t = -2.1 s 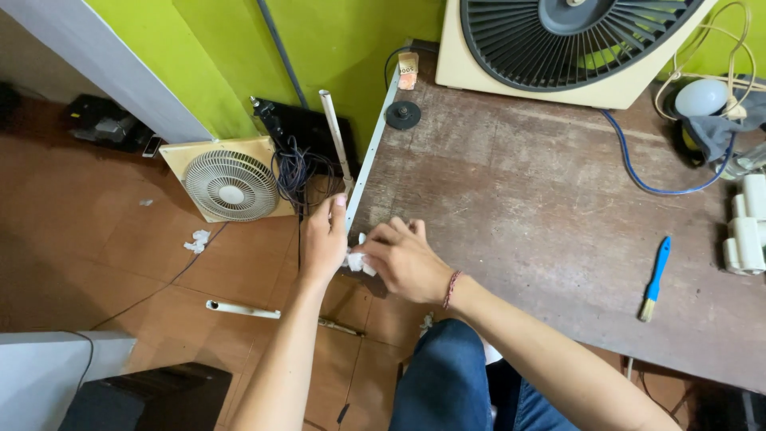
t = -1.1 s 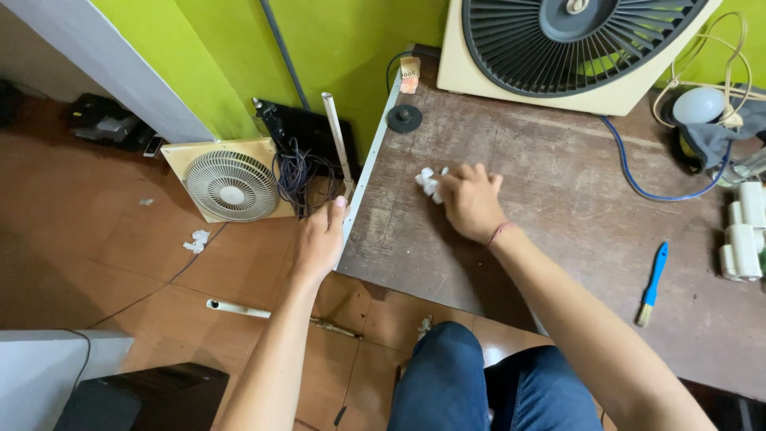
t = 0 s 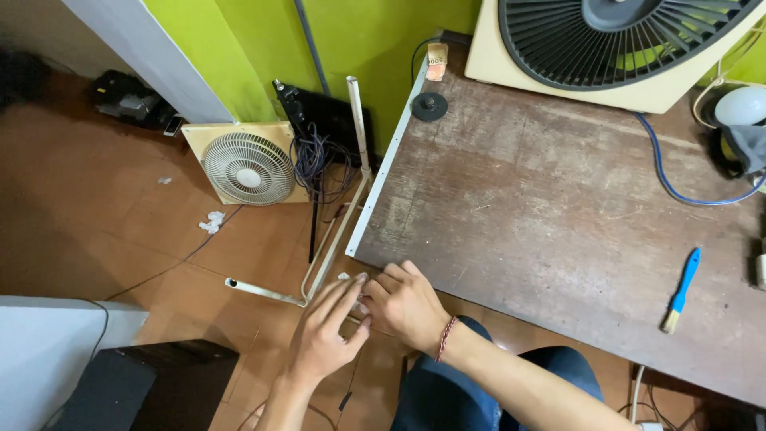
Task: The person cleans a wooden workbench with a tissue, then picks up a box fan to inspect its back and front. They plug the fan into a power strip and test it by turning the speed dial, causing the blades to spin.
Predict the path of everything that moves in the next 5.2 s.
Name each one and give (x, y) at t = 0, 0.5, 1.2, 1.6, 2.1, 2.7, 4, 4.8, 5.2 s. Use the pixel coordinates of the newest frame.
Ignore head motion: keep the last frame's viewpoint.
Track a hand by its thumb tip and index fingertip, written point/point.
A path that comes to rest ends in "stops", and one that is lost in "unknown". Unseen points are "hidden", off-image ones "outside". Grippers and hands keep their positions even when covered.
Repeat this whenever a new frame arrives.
crumpled white tissue: (357, 302) (360, 291) (363, 283) stops
cream box fan with black grille: (613, 24) (613, 24) (613, 24) (613, 24) (613, 24) (613, 24) outside (648, 46) (704, 32)
left hand: (363, 313)/(364, 281) (361, 295)/(361, 283) (351, 296)/(356, 285) (326, 237)/(329, 227) (451, 163)/(449, 173) (488, 142)/(492, 137) outside outside outside
right hand: (363, 296)/(373, 298) (376, 326)/(373, 320) (392, 331)/(390, 332) (405, 315)/(404, 314) (568, 226)/(569, 219) (703, 258)/(699, 259) outside (765, 129)/outside (758, 130)/outside

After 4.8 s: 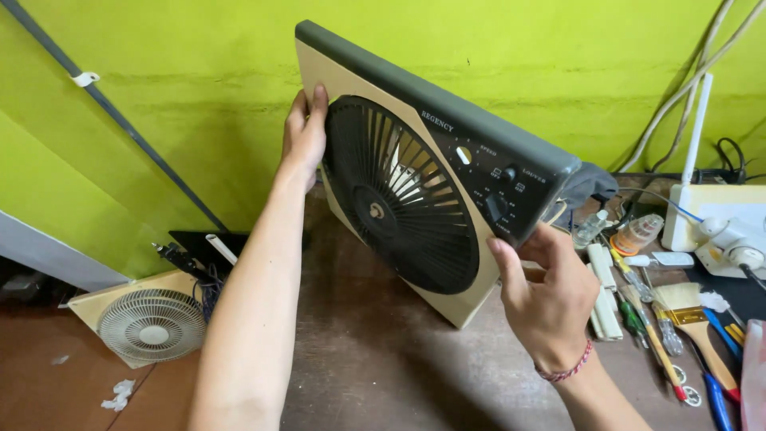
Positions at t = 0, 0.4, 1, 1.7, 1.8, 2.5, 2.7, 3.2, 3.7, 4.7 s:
cream box fan with black grille: (401, 192) (410, 191) (422, 174) (342, 205) (334, 206) (452, 191) (462, 190) (440, 195) (433, 214) (427, 219)
left hand: (319, 83)/(305, 86) (367, 105)/(344, 83) (448, 267)/(421, 207) (301, 281)/(279, 251) (282, 273)/(265, 244) (364, 245)/(362, 212) (376, 259)/(376, 217) (341, 253)/(329, 204) (333, 266)/(312, 237) (316, 255)/(294, 227)
right hand: (494, 241)/(526, 226) (488, 245)/(520, 242) (403, 291)/(437, 257) (430, 311)/(432, 292) (432, 304)/(441, 268) (541, 169)/(546, 145) (544, 166)/(553, 136) (530, 168)/(539, 139) (557, 211)/(547, 185) (576, 194)/(555, 173)

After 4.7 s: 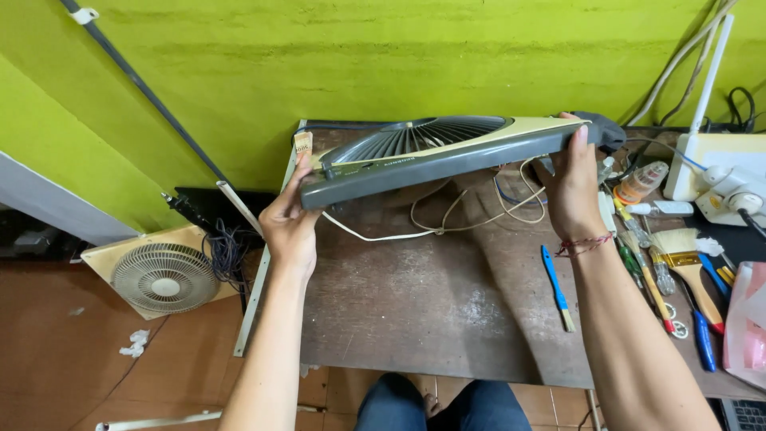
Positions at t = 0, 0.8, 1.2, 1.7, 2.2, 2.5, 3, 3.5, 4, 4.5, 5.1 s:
cream box fan with black grille: (437, 156) (433, 114) (424, 108) (414, 114) (436, 137) (448, 148) (462, 148) (438, 148) (436, 153) (419, 127) (410, 90)
left hand: (328, 192)/(307, 163) (289, 104)/(294, 93) (290, 79)/(293, 83) (341, 121)/(322, 114) (410, 170)/(379, 160) (503, 222)/(437, 190) (379, 115)/(359, 94) (372, 101)/(327, 62) (370, 108)/(322, 92) (346, 95)/(289, 87) (349, 56)/(286, 61)
right hand: (584, 128)/(564, 112) (552, 127)/(598, 95) (464, 196)/(464, 184) outside/(465, 13) (416, 56)/(484, 61) (425, 111)/(418, 23) (485, 102)/(478, 34) (534, 90)/(518, 29) (675, 82)/(621, 63) (524, 115)/(615, 31) (494, 59)/outside

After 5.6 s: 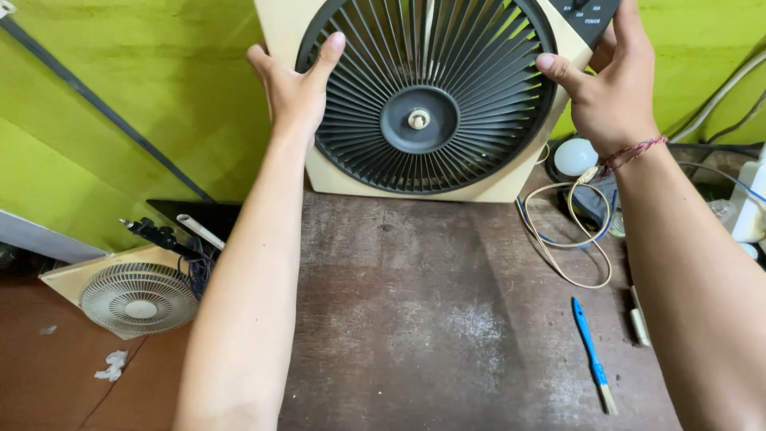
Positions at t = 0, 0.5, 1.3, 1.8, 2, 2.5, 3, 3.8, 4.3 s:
cream box fan with black grille: (421, 96) (419, 89) (417, 83) (417, 83) (417, 83) (417, 83) (417, 83) (426, 72) (434, 88)
cream power plug with cord: (588, 175) (588, 175) (588, 183) (588, 188) (623, 167) outside outside outside outside
left hand: (335, 33)/(275, 37) (341, 45)/(269, 33) (350, 134)/(287, 120) (443, 238)/(406, 188) (445, 237)/(411, 188) (446, 235)/(413, 188) (447, 236)/(412, 189) (455, 238)/(421, 186) outside
right hand: (533, 52)/outside (540, 48)/(560, 17) (580, 120)/(598, 84) (570, 215)/(572, 215) (612, 176)/(609, 184) outside outside (575, 54)/(630, 29) (583, 78)/(642, 54)

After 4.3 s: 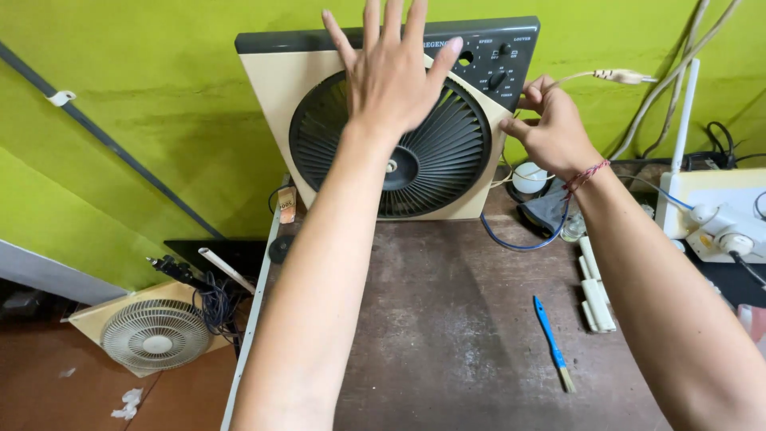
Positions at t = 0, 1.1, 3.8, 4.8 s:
cream box fan with black grille: (393, 138) (391, 142) hidden (371, 134)
cream power plug with cord: (622, 77) (537, 112) (515, 228) (470, 287)
right hand: (501, 123)/(535, 106) (530, 121)/(546, 120) (514, 274)/(504, 270) (485, 296)/(479, 286)

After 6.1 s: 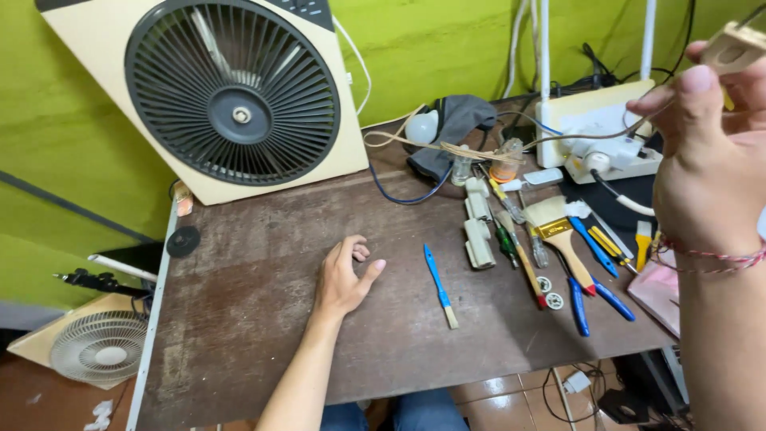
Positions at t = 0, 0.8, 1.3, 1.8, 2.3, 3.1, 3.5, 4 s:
cream power plug with cord: (733, 48) (685, 128) (658, 162) (646, 164) (634, 166) (629, 157) (625, 159) (621, 165)
left hand: (381, 262)/(367, 245) (516, 170)/(510, 164) (618, 171)/(609, 137) (593, 173)/(599, 147) (591, 171)/(601, 144) (593, 166)/(603, 141) (590, 170)/(602, 143) (583, 170)/(604, 146)
right hand: (693, 71)/(698, 50) (671, 141)/(686, 140) (674, 168)/(674, 159) (657, 168)/(652, 161) (650, 170)/(637, 163) (640, 161)/(633, 152) (635, 165)/(638, 158) (627, 171)/(646, 171)

